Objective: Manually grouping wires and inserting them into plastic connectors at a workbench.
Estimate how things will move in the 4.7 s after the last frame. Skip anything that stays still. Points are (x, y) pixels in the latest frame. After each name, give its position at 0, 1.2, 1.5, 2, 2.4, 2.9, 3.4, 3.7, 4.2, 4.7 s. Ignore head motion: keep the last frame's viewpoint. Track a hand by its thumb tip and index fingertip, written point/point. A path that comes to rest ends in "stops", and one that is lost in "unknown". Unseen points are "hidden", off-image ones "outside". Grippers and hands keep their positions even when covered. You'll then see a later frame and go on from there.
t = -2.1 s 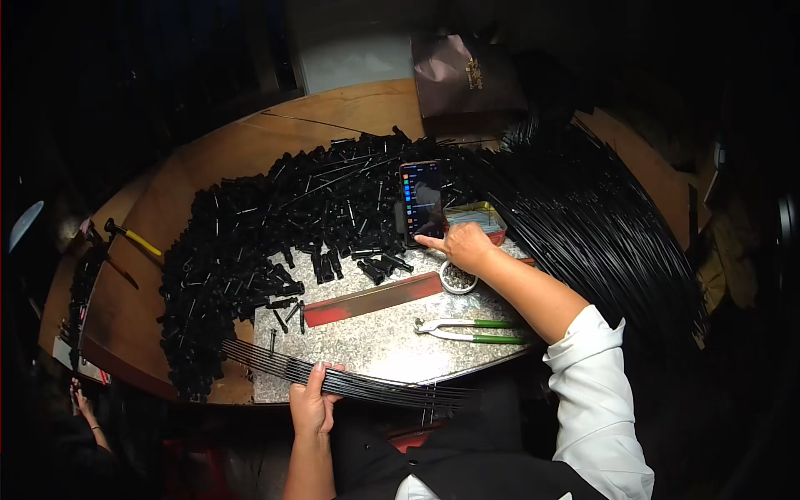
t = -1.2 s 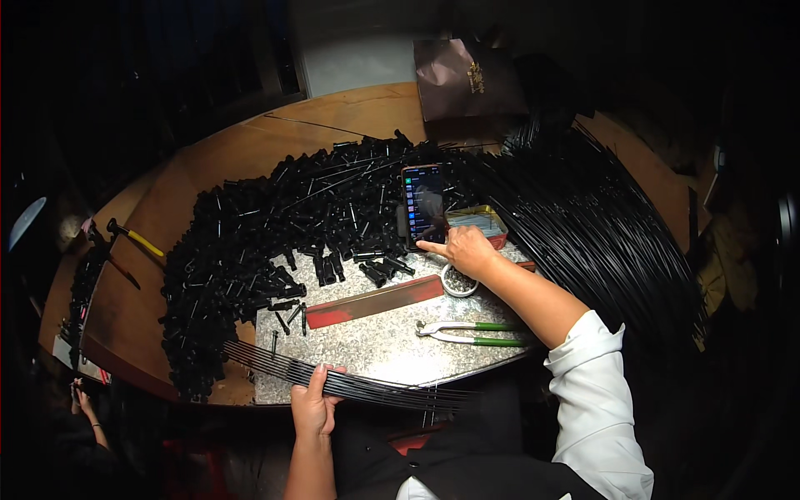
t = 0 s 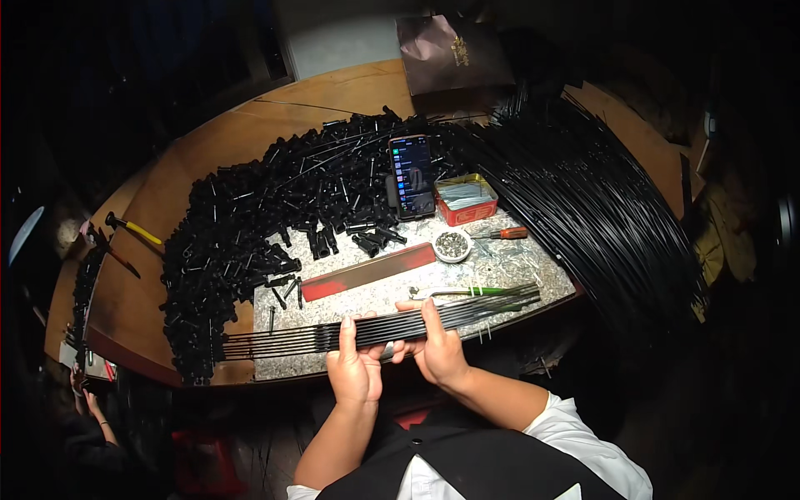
bundle of thin black rods: (381, 329) (414, 357) (407, 354) (388, 371) (385, 362) (377, 365) (397, 394) (396, 381) (393, 379) (389, 377)
thin silver wire: hidden (346, 375) hidden hidden hidden hidden hidden (351, 345) (362, 338) (358, 339)
left hand: (344, 321)/(357, 318) (340, 375)/(349, 371) (327, 348)/(326, 330) (372, 334)/(373, 306) (390, 360)/(369, 308) (396, 420)/(387, 383) (387, 430)/(355, 358) (349, 352)/(342, 331) (357, 340)/(365, 332) (351, 346)/(357, 334)
right hand: (430, 301)/(399, 306) (396, 382)/(404, 377) (393, 384)/(400, 379) (391, 401)/(392, 397) (380, 360)/(369, 363) (378, 361)/(379, 366) (382, 361)/(381, 365) (385, 368)/(386, 371) (382, 366)/(380, 363) (380, 364)/(377, 367)

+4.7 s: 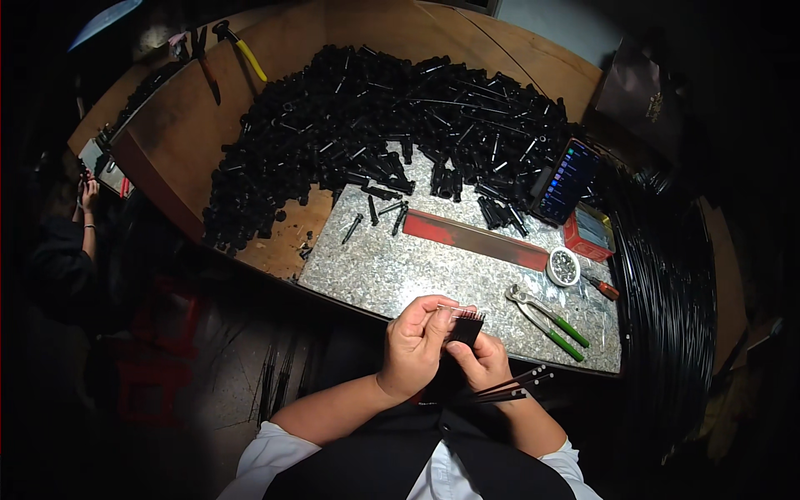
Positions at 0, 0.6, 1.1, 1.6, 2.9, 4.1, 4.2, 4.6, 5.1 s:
black plastic connector: hidden hidden hidden (376, 226) (443, 288) (448, 291) (448, 292) (445, 301) (450, 304)
left hand: (443, 312)/(452, 303) (313, 188)/(299, 179) (310, 187)/(301, 187) (378, 242)/(375, 217) (437, 286)/(448, 262) (443, 290)/(452, 269) (441, 292)/(452, 270) (434, 303)/(449, 294) (444, 327)/(453, 301)

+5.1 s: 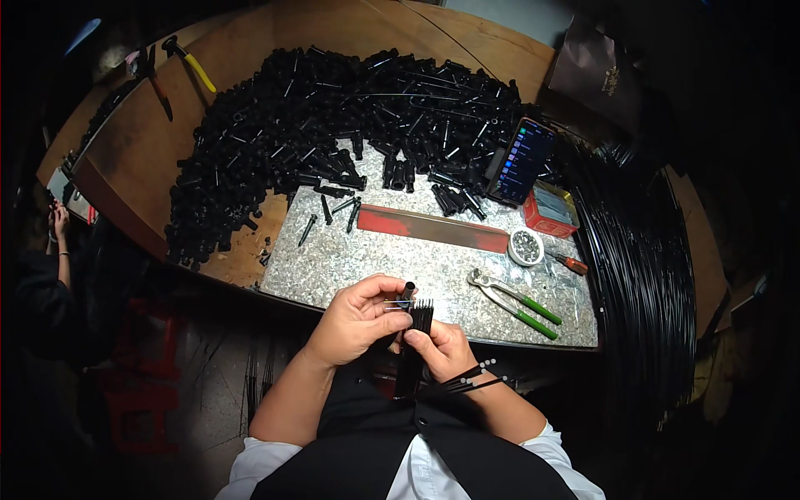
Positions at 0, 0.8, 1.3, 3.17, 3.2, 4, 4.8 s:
black plastic connector: (408, 295) (392, 296) (385, 298) (395, 292) stops
thin silver wire: (399, 301) (388, 304) (387, 307) (404, 303) (405, 302) (415, 300) (423, 298)
left hand: (404, 318)/(410, 292) (396, 316)/(401, 295) (393, 319)/(394, 295) (388, 306)/(401, 293) (387, 305)/(401, 293) (385, 301)/(404, 291) (387, 301)/(409, 293)
right hand: (409, 333)/(401, 341) (402, 339)/(409, 341) (403, 341)/(413, 341) (400, 338)/(420, 340) (401, 338)/(420, 340) (404, 333)/(412, 343) (406, 330)/(405, 339)

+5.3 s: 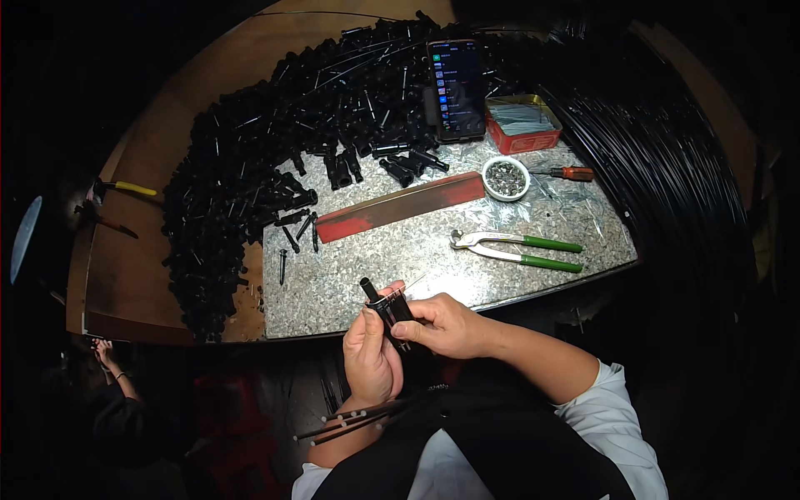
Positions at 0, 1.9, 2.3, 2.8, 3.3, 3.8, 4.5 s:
right hand: (397, 329)/(401, 334) (423, 334)/(428, 325) (463, 179)/(470, 178) (487, 145)/(469, 136) (479, 150)/(455, 145) (484, 151)/(461, 149) (490, 144)/(459, 140)

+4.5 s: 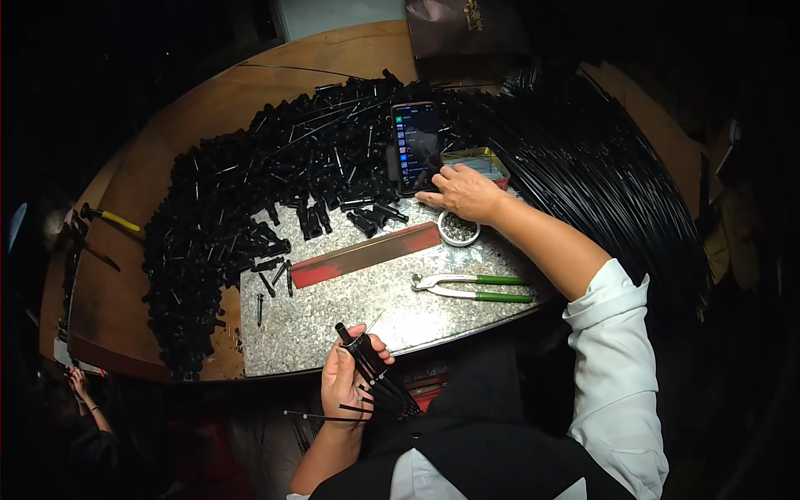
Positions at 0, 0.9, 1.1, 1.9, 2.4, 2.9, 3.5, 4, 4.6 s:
right hand: (445, 195)/(418, 193) (440, 194)/(415, 188) (440, 195)/(416, 187) (454, 174)/(426, 151) (439, 160)/(437, 124) (437, 162)/(436, 126) (441, 166)/(437, 129) (434, 176)/(412, 153) (447, 178)/(437, 151)

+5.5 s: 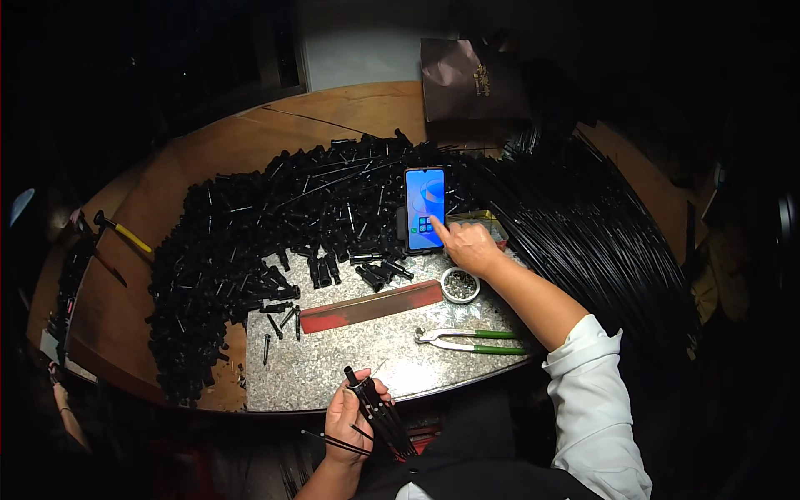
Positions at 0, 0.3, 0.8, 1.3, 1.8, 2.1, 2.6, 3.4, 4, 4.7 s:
right hand: (454, 241)/(434, 215) (454, 240)/(433, 215) (450, 242)/(427, 218) (447, 237)/(428, 213) (452, 237)/(432, 210) (446, 230)/(430, 202) (451, 230)/(426, 202) (431, 229)/(422, 202) (453, 237)/(427, 216) (452, 242)/(425, 227)

